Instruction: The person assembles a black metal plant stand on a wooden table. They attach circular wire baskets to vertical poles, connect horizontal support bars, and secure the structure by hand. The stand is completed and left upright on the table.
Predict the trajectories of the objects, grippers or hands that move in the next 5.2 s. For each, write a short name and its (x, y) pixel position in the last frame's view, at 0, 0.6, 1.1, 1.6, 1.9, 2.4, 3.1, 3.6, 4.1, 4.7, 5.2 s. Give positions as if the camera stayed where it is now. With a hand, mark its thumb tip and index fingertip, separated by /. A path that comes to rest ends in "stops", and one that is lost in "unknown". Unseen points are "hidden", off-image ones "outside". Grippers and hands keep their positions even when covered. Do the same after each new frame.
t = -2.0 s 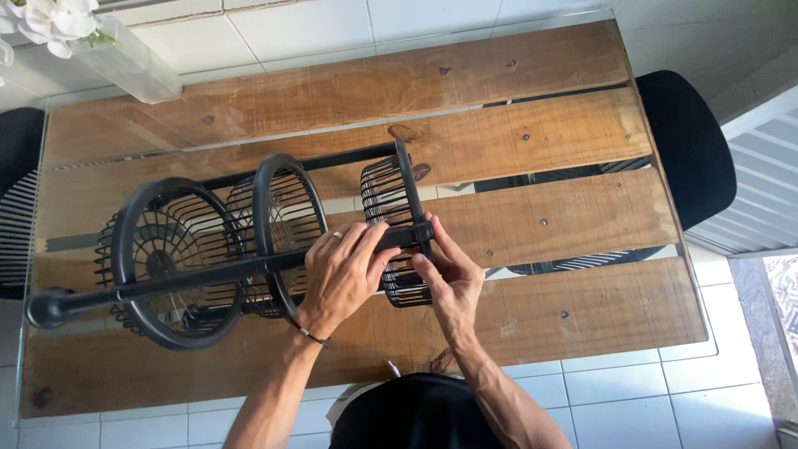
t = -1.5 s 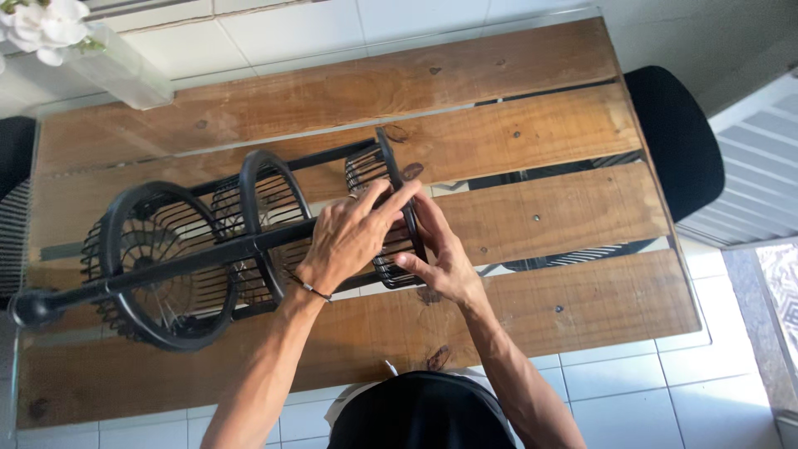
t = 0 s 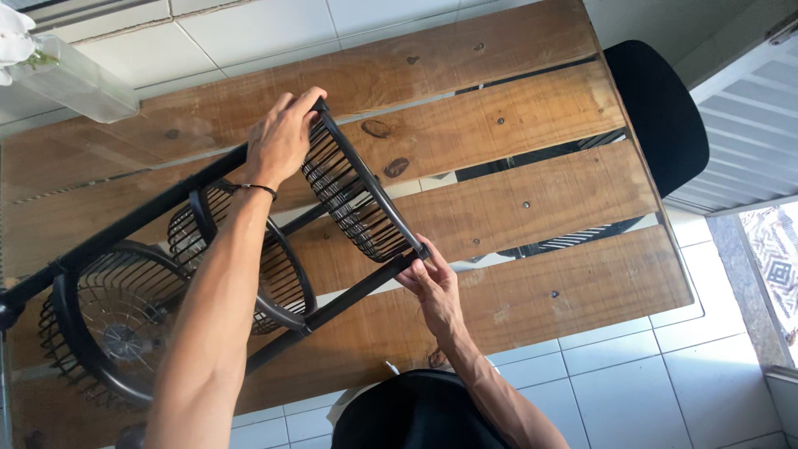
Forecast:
black three-tier basket stand: (224, 259) (222, 267) (218, 264) (216, 267) (218, 271) (223, 256) (212, 245) (208, 235) (219, 228) stops
left hand: (313, 113)/(323, 93) (313, 127)/(322, 106) (388, 269)/(378, 222) (383, 267)/(397, 229) (380, 253)/(388, 215) (345, 199)/(354, 166) (339, 160)/(350, 127) (320, 142)/(317, 106) (373, 262)/(357, 243) (380, 263)/(363, 255) (380, 267)/(364, 258)
right hand: (416, 265)/(417, 238) (412, 262)/(413, 234) (405, 253)/(406, 224) (398, 258)/(397, 228) (398, 267)/(409, 221) (416, 260)/(425, 231) (389, 263)/(402, 236) (384, 261)/(395, 233) (384, 261)/(396, 234) (412, 252)/(400, 230) (400, 261)/(400, 235)

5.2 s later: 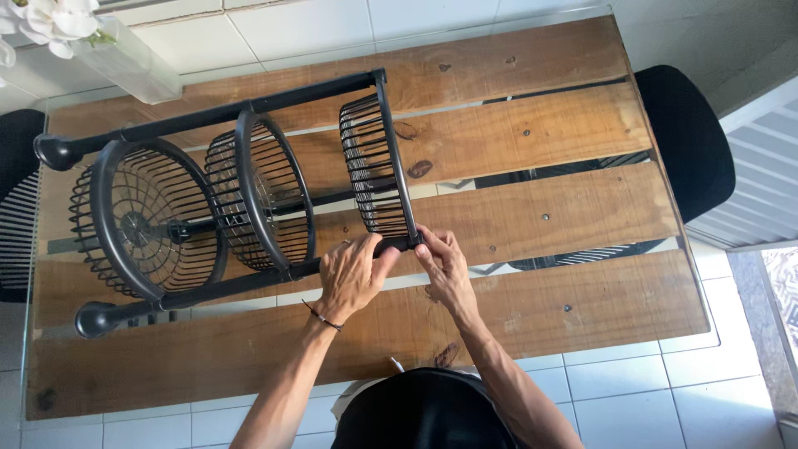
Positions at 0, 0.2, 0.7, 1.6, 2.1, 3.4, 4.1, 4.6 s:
black three-tier basket stand: (252, 200) (242, 206) (248, 207) (255, 228) (262, 222) (310, 140) (329, 159) (345, 154)
left hand: (396, 251)/(381, 242) (415, 261)/(393, 254) (413, 258)/(384, 270) (416, 304)/(390, 308) (417, 312)/(394, 308) (300, 136)/(302, 155) (213, 100)/(245, 131) (304, 136)/(339, 149)
right hand: (416, 247)/(417, 223) (410, 254)/(405, 233) (407, 262)/(396, 249) (405, 118)/(372, 123) (390, 138)/(388, 138) outside (296, 188)/(211, 141) (380, 176)/(331, 144)

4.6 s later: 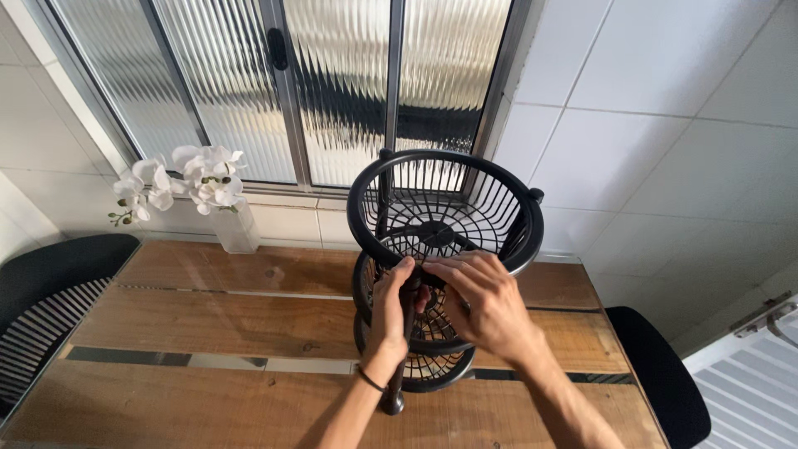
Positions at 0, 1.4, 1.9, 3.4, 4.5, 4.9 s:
black three-tier basket stand: (430, 274) (428, 267) (404, 272) (412, 258) (401, 231) (401, 241)
left hand: (408, 261)/(419, 276) (393, 274)/(405, 300) (291, 220)/(323, 263) (419, 296)/(418, 230) (425, 283)/(424, 256) (427, 290)/(416, 250)
right hand: (450, 289)/(432, 263) (419, 312)/(443, 262) (494, 274)/(501, 228) (409, 301)/(425, 256) (407, 306)/(423, 276) (401, 311)/(419, 273)

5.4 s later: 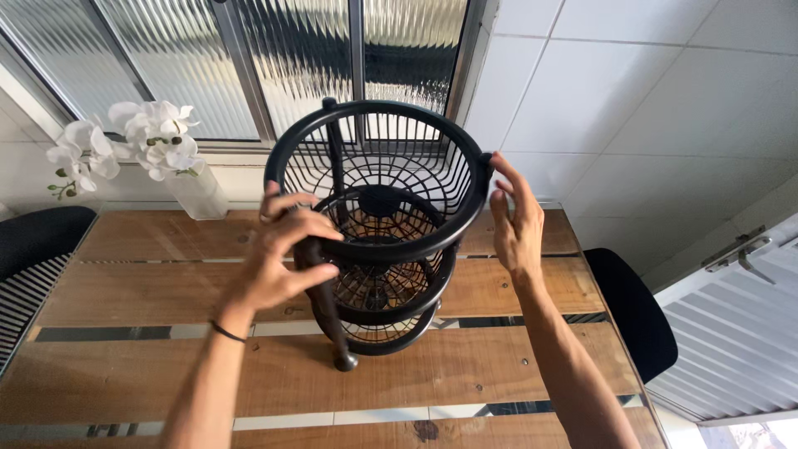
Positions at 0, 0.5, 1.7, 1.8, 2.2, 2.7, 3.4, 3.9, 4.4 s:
black three-tier basket stand: (378, 237) (351, 227) (332, 229) (341, 222) (382, 225) (384, 231) (397, 232) (400, 226) (405, 217)
left hand: (336, 270)/(334, 246) (320, 256)/(338, 200) (391, 216)/(371, 218) (380, 221)/(369, 217) (356, 235)/(352, 225) (354, 225)/(347, 228) (325, 260)/(335, 248) (342, 270)/(345, 263) (353, 285)/(361, 266)
right hand: (498, 192)/(494, 162) (425, 221)/(418, 212) (363, 263)/(349, 241) (356, 271)/(352, 236) (338, 290)/(347, 261) (328, 300)/(336, 256) (352, 315)/(375, 290) (386, 304)/(386, 297) (383, 308)/(383, 305)

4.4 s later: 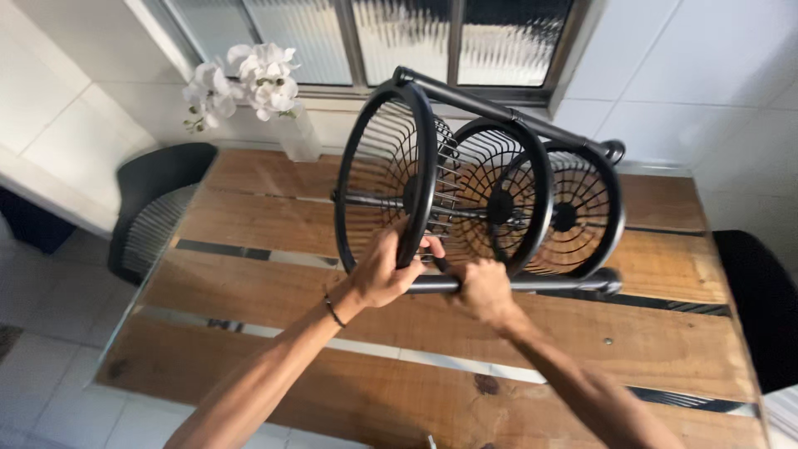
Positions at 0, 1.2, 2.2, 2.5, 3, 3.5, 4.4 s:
black three-tier basket stand: (484, 193) (481, 195) (464, 205) (469, 200) (468, 214) (431, 215) (443, 206)
left hand: (417, 259)/(428, 241) (435, 206)/(447, 200) (408, 195)/(407, 210) (406, 209)/(404, 216) (382, 118)/(375, 80) (484, 240)/(474, 231) (427, 258)/(433, 261)
right hand: (447, 283)/(448, 280) (387, 240)/(399, 245) (620, 162)/(588, 160) (628, 165)/(598, 169) (573, 226)/(562, 203) (520, 187)/(512, 182) (537, 129)/(549, 95)

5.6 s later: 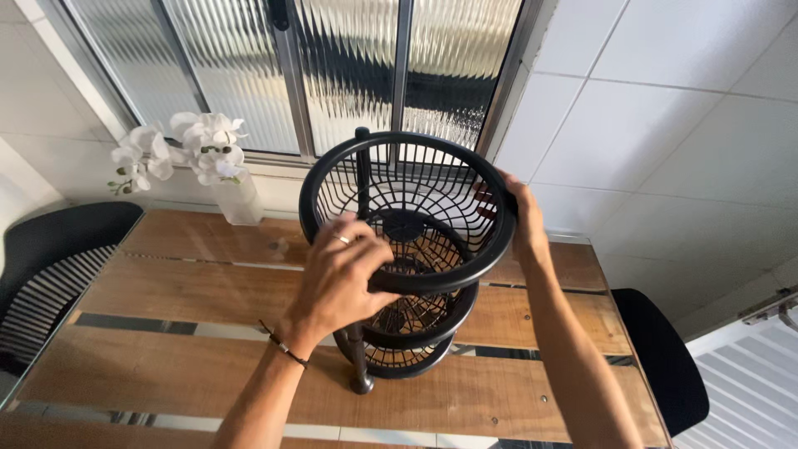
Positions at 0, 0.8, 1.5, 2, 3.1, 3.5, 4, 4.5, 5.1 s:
black three-tier basket stand: (399, 256) (390, 269) (404, 243) (405, 246) (410, 236) (399, 240) (421, 236) (415, 265) (421, 232)
left hand: (410, 291)/(391, 256) (340, 299)/(333, 313) (336, 293)/(340, 296) (331, 292)/(337, 293) (337, 283)/(342, 287) (332, 297)/(333, 296) (394, 291)/(378, 275) (335, 271)/(348, 304) (358, 303)/(354, 319)
right hand: (512, 180)/(489, 175) (462, 285)/(469, 271) (500, 285)/(493, 309) (499, 286)/(494, 311) (509, 273)/(501, 293) (501, 270)/(498, 290) (416, 278)/(448, 274) (458, 309)/(475, 318) (465, 319)/(465, 316)

